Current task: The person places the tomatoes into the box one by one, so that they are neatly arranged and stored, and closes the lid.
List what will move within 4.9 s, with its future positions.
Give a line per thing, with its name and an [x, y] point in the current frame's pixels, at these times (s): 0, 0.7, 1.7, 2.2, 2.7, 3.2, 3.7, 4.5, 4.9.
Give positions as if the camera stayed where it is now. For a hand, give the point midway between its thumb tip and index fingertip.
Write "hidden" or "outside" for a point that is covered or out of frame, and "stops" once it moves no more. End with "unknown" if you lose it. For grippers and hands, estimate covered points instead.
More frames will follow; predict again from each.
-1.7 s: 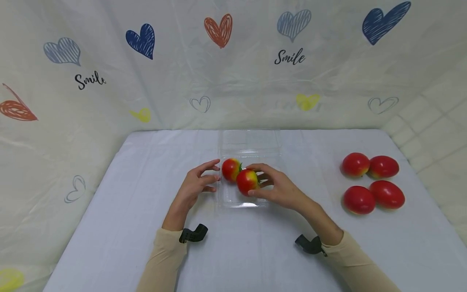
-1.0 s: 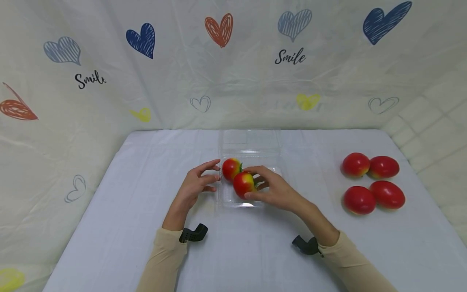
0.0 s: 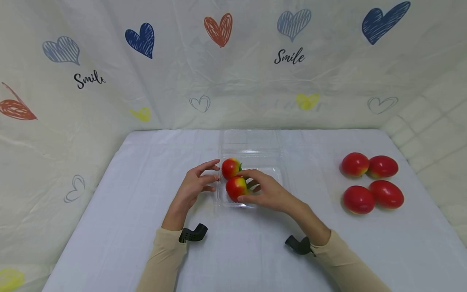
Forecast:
right hand: [243, 189] [241, 189] [239, 189] [236, 190] [238, 190] [246, 185] [256, 178] [272, 168] [281, 162]

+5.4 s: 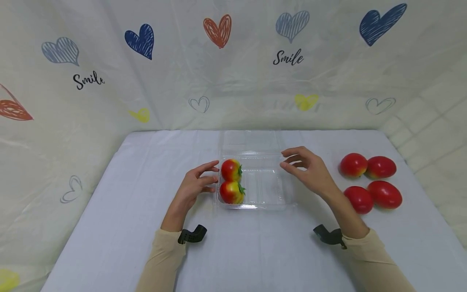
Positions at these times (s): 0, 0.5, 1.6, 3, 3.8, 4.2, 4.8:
right hand: [289, 160] [295, 158] [310, 153] [338, 148] [350, 149] [355, 150] [363, 150]

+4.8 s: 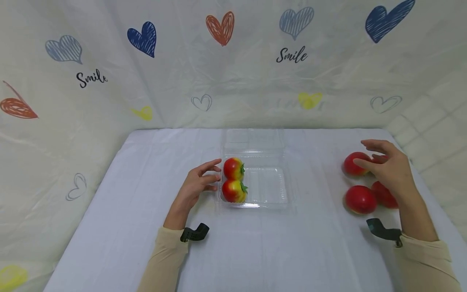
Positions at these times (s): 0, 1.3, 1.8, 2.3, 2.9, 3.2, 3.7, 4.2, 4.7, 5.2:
red and yellow tomato: [357, 164] [353, 165] [351, 165] [350, 162] [346, 158] [343, 157] [338, 156] [332, 156] [327, 157] [321, 159]
right hand: [367, 149] [359, 159] [353, 165] [353, 161] [348, 154] [350, 154] [341, 152] [336, 153] [331, 154] [326, 157]

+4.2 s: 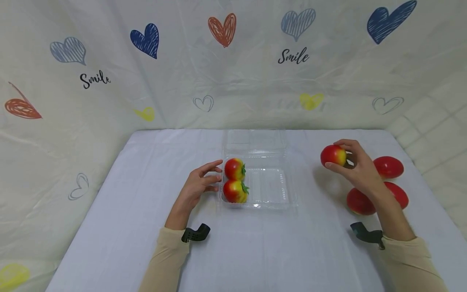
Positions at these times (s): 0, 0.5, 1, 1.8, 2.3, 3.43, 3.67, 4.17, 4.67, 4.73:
red and yellow tomato: [333, 157] [329, 158] [323, 160] [313, 155] [304, 157] [296, 155] [293, 155] [287, 156] [281, 157] [280, 157]
right hand: [338, 154] [332, 155] [327, 157] [318, 156] [310, 156] [300, 155] [298, 154] [292, 156] [286, 156] [285, 156]

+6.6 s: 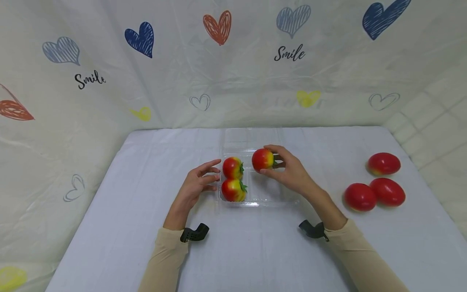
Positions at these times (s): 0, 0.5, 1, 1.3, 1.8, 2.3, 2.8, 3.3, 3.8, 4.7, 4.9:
red and yellow tomato: [263, 161] [259, 163] [258, 164] [257, 165] [255, 166] stops
right hand: [269, 160] [265, 163] [263, 165] [262, 165] [260, 166] [260, 166] [258, 168] [259, 168] [259, 168] [269, 162] [273, 160]

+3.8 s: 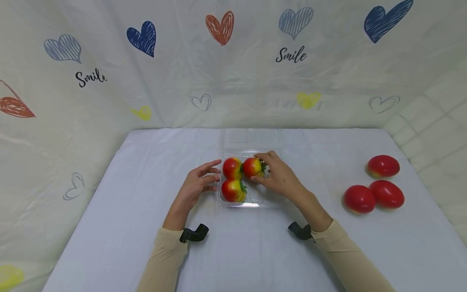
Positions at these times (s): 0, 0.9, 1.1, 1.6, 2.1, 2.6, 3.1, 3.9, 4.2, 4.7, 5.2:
right hand: [259, 168] [269, 163] [273, 161] [282, 159] [287, 159] [294, 157] [300, 158] [310, 159] [314, 159] [321, 161] [328, 162]

